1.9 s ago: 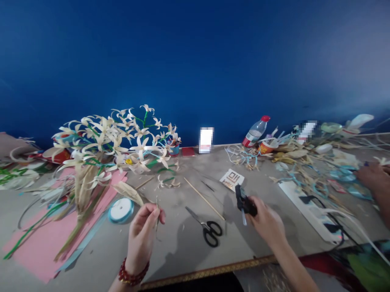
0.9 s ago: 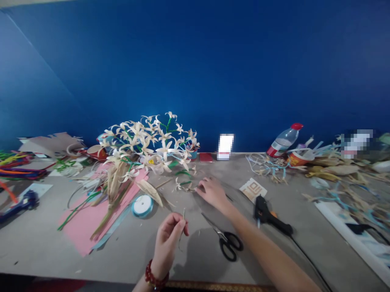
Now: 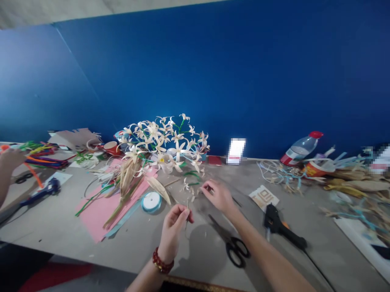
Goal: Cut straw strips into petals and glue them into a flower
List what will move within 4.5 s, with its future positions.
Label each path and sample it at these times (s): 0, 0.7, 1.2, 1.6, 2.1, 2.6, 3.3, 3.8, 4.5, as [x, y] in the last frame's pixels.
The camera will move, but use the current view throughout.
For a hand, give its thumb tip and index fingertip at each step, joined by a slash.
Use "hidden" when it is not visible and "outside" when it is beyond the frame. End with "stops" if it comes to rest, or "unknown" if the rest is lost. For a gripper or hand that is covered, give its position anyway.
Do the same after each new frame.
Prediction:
thin flower stem: [187, 216] [200, 215] [203, 216] [204, 219] [206, 218] stops
curved pale straw petal: [200, 190] [209, 210] [210, 212] [220, 211] [213, 209] [213, 209] [213, 209] [214, 212] [213, 223]
left hand: [188, 209]/[188, 216] [202, 212]/[204, 217] [204, 215]/[207, 219] [206, 216]/[207, 224] [207, 217]/[209, 224] [206, 218]/[208, 225] [206, 218]/[208, 225] [206, 220]/[209, 227] [204, 221]/[210, 225]
right hand: [203, 188]/[204, 192] [212, 211]/[210, 210] [212, 215]/[211, 216] [219, 209]/[217, 211] [217, 207]/[214, 211] [216, 208]/[213, 209] [216, 210]/[212, 207] [217, 212]/[214, 206] [221, 218]/[216, 208]

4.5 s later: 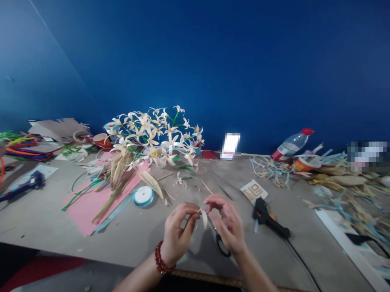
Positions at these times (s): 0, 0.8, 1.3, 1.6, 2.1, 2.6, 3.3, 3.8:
black hot glue gun: [267, 217] [267, 217] [267, 217] [267, 217] [267, 217] [267, 217] [268, 216] [280, 211]
thin flower stem: [198, 214] [189, 218] [196, 222] [198, 223] [199, 220] [197, 217] stops
curved pale straw petal: [204, 217] [186, 201] [193, 207] [195, 206] [198, 201] [195, 199] stops
left hand: [195, 215]/[201, 218] [192, 209]/[190, 213] [199, 221]/[196, 226] [199, 222]/[197, 227] [197, 216]/[200, 220] [195, 216]/[198, 221] [192, 213]/[194, 216] [195, 214]/[196, 217]
right hand: [212, 212]/[208, 202] [215, 212]/[214, 217] [201, 217]/[198, 218] [202, 220]/[204, 224] [202, 214]/[201, 218] [204, 216]/[201, 211] [274, 227]/[269, 216] [279, 217]/[274, 212]

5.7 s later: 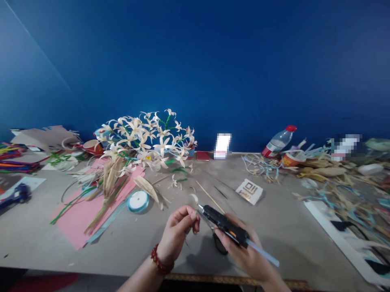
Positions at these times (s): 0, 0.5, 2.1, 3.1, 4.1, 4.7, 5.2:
black hot glue gun: hidden [223, 225] hidden [230, 225] [218, 226] [257, 207] [253, 212]
thin flower stem: [195, 216] [195, 216] [196, 215] [195, 215] [193, 215] [162, 210] [168, 214]
curved pale straw petal: [195, 198] [195, 198] [194, 197] [195, 197] [194, 197] [163, 192] [169, 196]
left hand: [195, 213]/[197, 220] [195, 213]/[197, 220] [195, 212]/[196, 220] [195, 211]/[195, 217] [195, 211]/[195, 218] [163, 206]/[163, 211] [168, 209]/[169, 215]

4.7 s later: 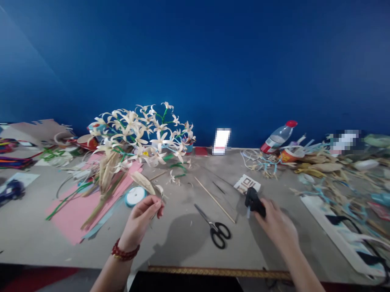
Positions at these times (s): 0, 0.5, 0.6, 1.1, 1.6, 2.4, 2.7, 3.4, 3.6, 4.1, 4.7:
thin flower stem: [159, 207] [165, 211] [167, 214] [178, 216] [185, 218] [187, 218] stops
curved pale straw petal: [160, 189] [166, 192] [167, 194] [180, 195] [188, 198] [189, 197] [189, 197] [189, 200] [188, 201] [189, 202] [184, 208]
curved pale straw petal: hidden hidden hidden [197, 196] [193, 204] [192, 205] [192, 205] [191, 204] [193, 205] [193, 209] [196, 220]
left hand: [160, 202]/[160, 207] [165, 206]/[166, 211] [167, 208]/[167, 214] [179, 210]/[178, 218] [187, 215]/[187, 222] [188, 215]/[189, 222] [189, 215]/[189, 222] [188, 217]/[186, 226] [188, 217]/[186, 226] [188, 219]/[188, 226] [185, 220]/[187, 225]
right hand: [257, 209]/[259, 201] [203, 190]/[202, 187] [193, 186]/[193, 184] [199, 195]/[197, 197] [199, 204]/[196, 209] [197, 203]/[194, 208] [197, 203]/[193, 208] [198, 207]/[192, 202] [200, 209]/[194, 201] [199, 210]/[193, 201] [205, 220]/[197, 210]

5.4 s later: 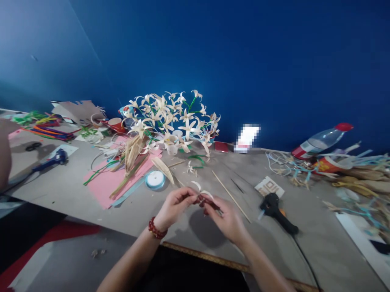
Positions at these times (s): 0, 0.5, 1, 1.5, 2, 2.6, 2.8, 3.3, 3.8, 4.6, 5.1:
black hot glue gun: [276, 212] [276, 212] [282, 214] [281, 212] [297, 205] [298, 228] [241, 229] [220, 213] stops
thin flower stem: [199, 200] [192, 194] [200, 199] [203, 191] [204, 196] [203, 194] [200, 193] stops
curved pale straw petal: [196, 185] [189, 181] [199, 186] [203, 177] [205, 183] [203, 181] [200, 179] stops
curved pale straw petal: [207, 194] [200, 188] [209, 194] [212, 185] [213, 191] [212, 187] [210, 184] stops
left hand: [196, 196]/[197, 200] [190, 193]/[191, 197] [200, 197]/[200, 201] [204, 190]/[202, 192] [206, 196]/[203, 199] [204, 194]/[201, 198] [202, 192]/[199, 196] stops
right hand: [207, 205]/[201, 197] [251, 202]/[249, 194] [282, 221]/[280, 210] [284, 218]/[278, 207] [292, 210]/[287, 205] [272, 217]/[271, 217] [229, 223]/[230, 223] [215, 212]/[216, 212] [215, 209]/[216, 213] [215, 211]/[217, 215] [215, 212]/[216, 216]

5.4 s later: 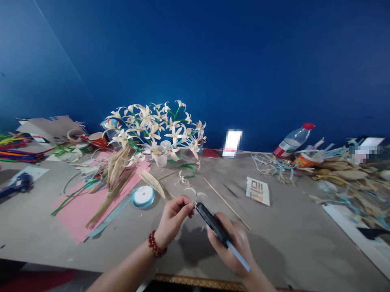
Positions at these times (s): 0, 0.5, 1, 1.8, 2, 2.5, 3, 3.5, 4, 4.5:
black hot glue gun: [214, 225] [259, 204] [262, 211] stops
thin flower stem: [194, 204] [185, 195] [180, 193] [185, 198] [185, 198] [185, 197] [188, 198] [192, 200] stops
curved pale straw petal: [191, 189] [181, 183] [175, 181] [181, 183] [182, 183] [182, 183] [186, 184] [189, 186] stops
curved pale straw petal: [202, 194] [193, 186] [186, 182] [191, 186] [192, 186] [191, 185] [195, 187] [198, 191] stops
left hand: [194, 204]/[193, 210] [184, 197]/[183, 202] [179, 194]/[179, 197] [184, 196]/[185, 201] [185, 197]/[186, 201] [185, 195]/[186, 200] [189, 195]/[190, 202] [192, 199]/[193, 206] stops
right hand: [212, 226]/[214, 230] [266, 217]/[263, 204] [228, 198]/[226, 194] [199, 188]/[201, 189] [201, 191]/[203, 191] [201, 195]/[202, 197] [201, 191]/[203, 193] [204, 193]/[204, 195] [200, 194]/[201, 196] [200, 193]/[201, 196]

